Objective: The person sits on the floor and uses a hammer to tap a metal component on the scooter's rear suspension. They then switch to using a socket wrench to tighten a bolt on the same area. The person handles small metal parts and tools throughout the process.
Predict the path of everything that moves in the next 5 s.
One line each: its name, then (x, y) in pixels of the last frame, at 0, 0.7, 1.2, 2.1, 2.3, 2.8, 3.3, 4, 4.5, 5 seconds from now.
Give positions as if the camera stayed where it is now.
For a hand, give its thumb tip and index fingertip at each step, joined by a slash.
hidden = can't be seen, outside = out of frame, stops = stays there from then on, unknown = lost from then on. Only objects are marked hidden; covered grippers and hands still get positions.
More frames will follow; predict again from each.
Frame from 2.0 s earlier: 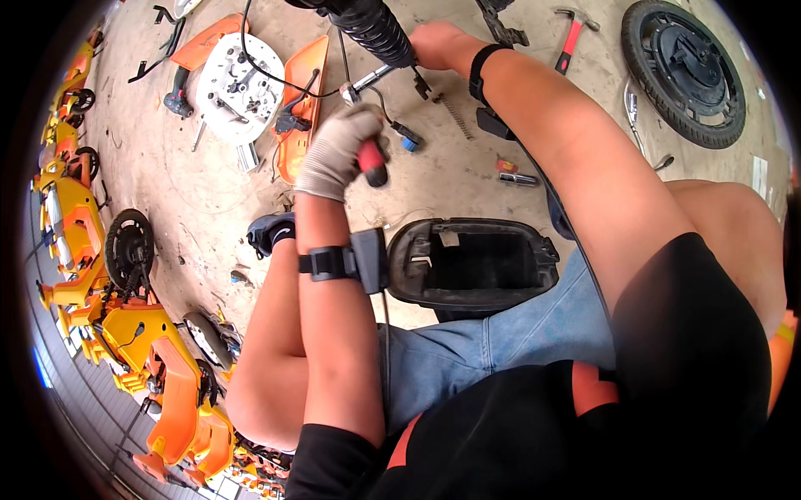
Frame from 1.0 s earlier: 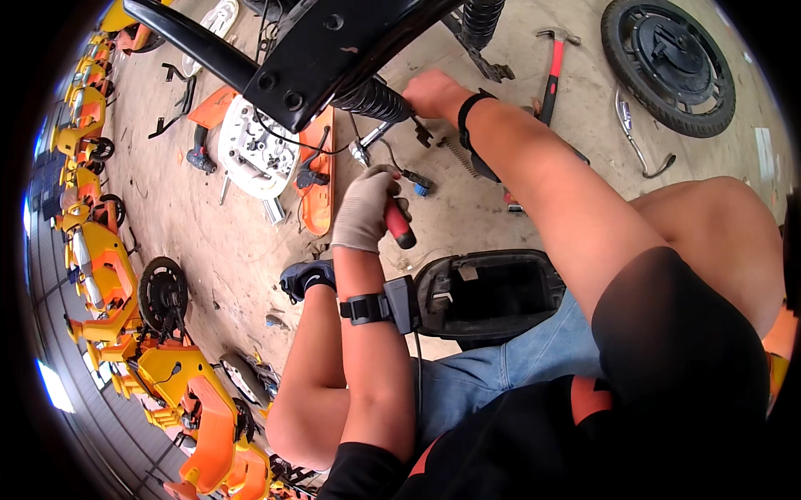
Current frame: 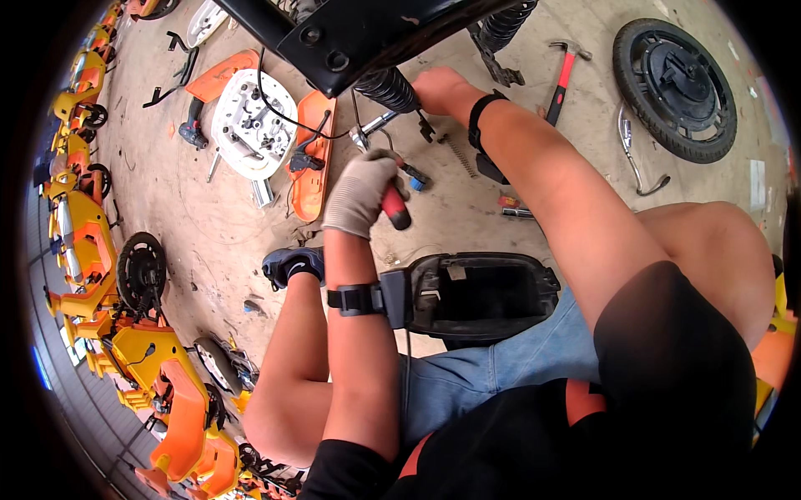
ratchet socket wrench with red and black handle: (374, 169) (393, 176) (393, 180) (399, 164) (396, 171) (393, 168) (347, 146) (392, 179) (377, 181) (353, 148)
left hand: (394, 165)/(402, 162) (417, 186)/(415, 179) (402, 177)/(377, 171) (407, 167)/(401, 164) (403, 169)/(395, 165) (396, 165)/(394, 172) (334, 127)/(347, 134) (406, 184)/(370, 166) (391, 170)/(391, 178) (362, 123)/(361, 131)
right hand: (425, 99)/(424, 101) (425, 99)/(418, 99) (430, 107)/(429, 108) (444, 97)/(451, 87) (437, 98)/(442, 87) (426, 90)/(425, 86) (421, 93)/(418, 88) (428, 96)/(420, 95) stops

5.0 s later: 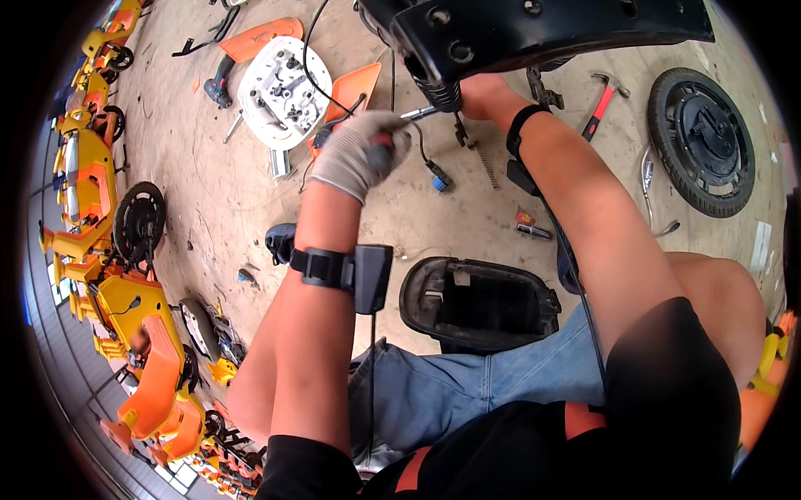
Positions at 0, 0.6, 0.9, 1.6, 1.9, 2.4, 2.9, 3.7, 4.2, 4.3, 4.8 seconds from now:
ratchet socket wrench with red and black handle: (387, 137) (416, 166) (406, 170) (401, 171) (412, 172) (383, 136) (392, 104) (431, 162) (427, 158) (417, 117) (418, 148)
left hand: (400, 114)/(397, 123) (432, 182)/(398, 165) (423, 167)/(420, 178) (423, 178)/(408, 169) (426, 186)/(395, 166) (390, 118)/(390, 127) (373, 87)/(379, 90) (447, 182)/(414, 160) (437, 178)/(435, 172) (424, 138)/(413, 132) (424, 140)/(428, 147)
right hand: (464, 97)/(462, 96) (468, 100)/(464, 99) (465, 99)/(464, 100) (461, 103)/(461, 101) (464, 104)/(460, 103) (466, 99)/(467, 99) (476, 94)/(473, 90) (474, 100)/(478, 88) (469, 88)/(462, 76) (474, 91)/(467, 77) (471, 94)/(463, 86)

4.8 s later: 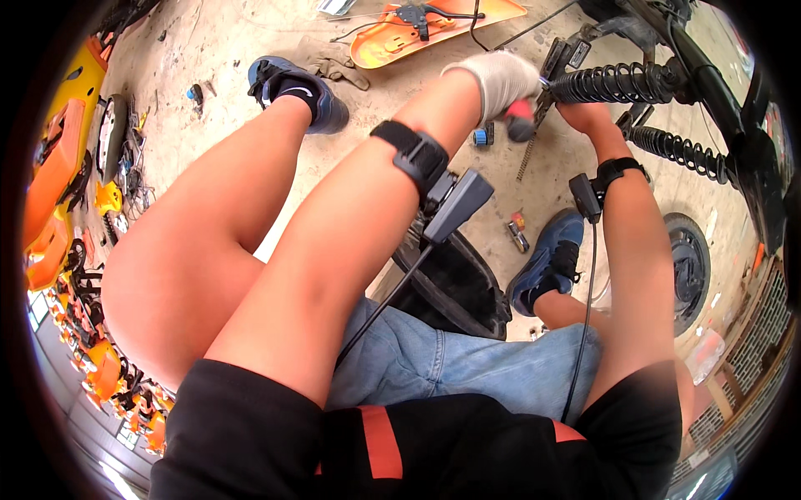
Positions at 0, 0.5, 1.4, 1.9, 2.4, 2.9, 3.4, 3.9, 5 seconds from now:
ratchet socket wrench with red and black handle: (518, 100) (485, 113) (481, 109) (493, 101) (493, 17) (482, 90) (474, 111) (468, 107) (469, 104)
left hand: (532, 100)/(525, 106) (483, 122)/(470, 113) (477, 151)/(469, 148) (515, 94)/(511, 101) (509, 11)/(519, 28) (506, 87)/(499, 93) (486, 120)/(473, 103) (473, 136)/(467, 133) (484, 111)/(472, 105)
right hand: (561, 100)/(558, 89) (561, 113)/(570, 114) (557, 101)/(546, 93) (555, 96)/(554, 90) (556, 98)/(557, 103) (554, 96)/(552, 95) (553, 103)/(551, 98) (547, 88)/(544, 81) (550, 98)/(544, 87)

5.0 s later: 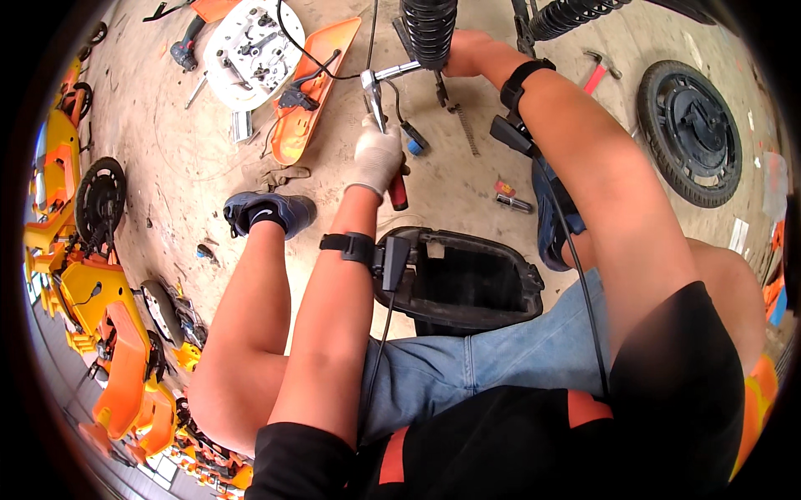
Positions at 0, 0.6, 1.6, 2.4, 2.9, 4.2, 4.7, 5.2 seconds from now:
ratchet socket wrench with red and black handle: (383, 130) (389, 125) (346, 79) (389, 129) (388, 131) (381, 142) (380, 141) (331, 63)
left hand: (397, 126)/(388, 128) (395, 125)/(379, 121) (340, 59)/(346, 66) (397, 135)/(387, 134) (405, 131)/(404, 139) (401, 145)/(392, 152) (401, 142)/(396, 152) (316, 28)/(347, 51)

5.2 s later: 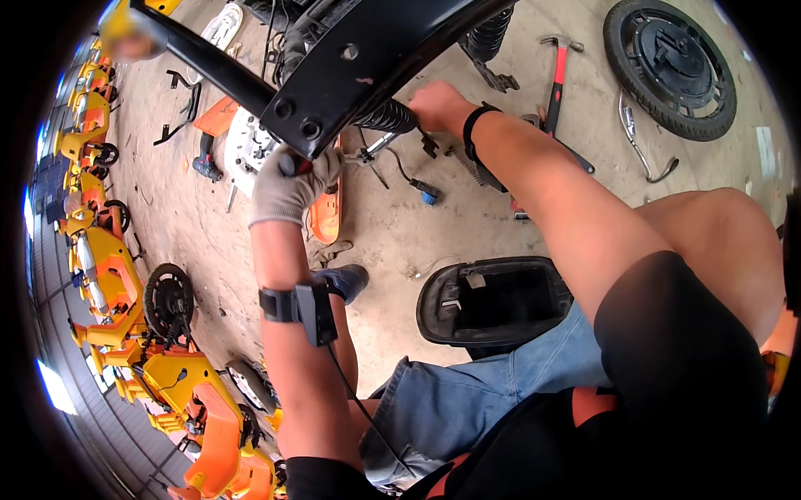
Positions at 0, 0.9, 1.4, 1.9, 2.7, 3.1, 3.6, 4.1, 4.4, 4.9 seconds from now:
ratchet socket wrench with red and black handle: (325, 160) (397, 202) (340, 170) (385, 201) (343, 138) (404, 195) (379, 170) (414, 192) (391, 181) (420, 189)
left hand: (301, 137)/(334, 145) (419, 210)/(404, 212) (335, 146)/(351, 164) (407, 224)/(380, 210) (360, 150)/(358, 146) (425, 215)/(403, 207) (398, 178)/(395, 181) (437, 210)/(424, 212) (417, 190)/(409, 190) (440, 208)/(437, 211)
right hand: (427, 114)/(426, 116) (427, 115)/(422, 115) (425, 112)/(424, 114) (420, 105)/(421, 105) (427, 103)/(428, 101) (428, 106)/(432, 105) (427, 104)/(428, 103) (426, 109)/(431, 103) (428, 107)/(430, 97) (428, 110)/(435, 103)

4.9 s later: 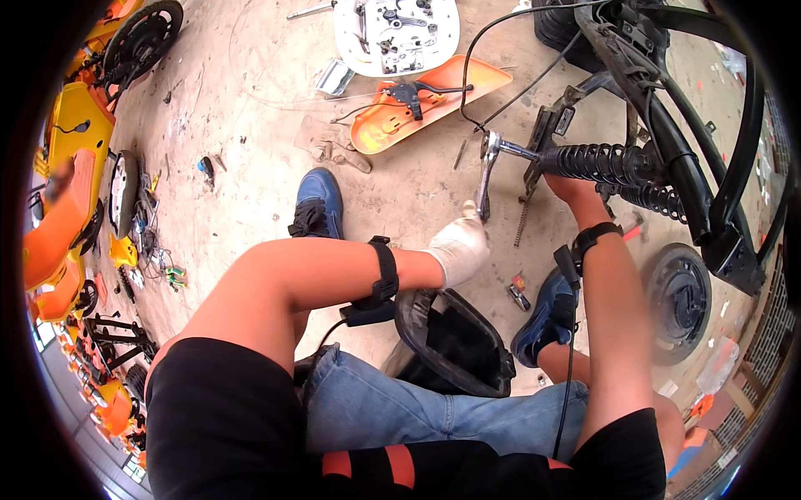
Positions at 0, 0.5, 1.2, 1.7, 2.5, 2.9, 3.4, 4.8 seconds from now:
ratchet socket wrench with red and black handle: (479, 200) (512, 149) (481, 200) (514, 182) (524, 130) (515, 167) (472, 191) (472, 195)
left hand: (481, 231)/(469, 227) (533, 166)/(519, 169) (486, 235)/(475, 217) (541, 202)/(519, 212) (550, 136)/(541, 141) (538, 174)/(532, 186) (485, 203)/(478, 207) (481, 222)/(476, 218)

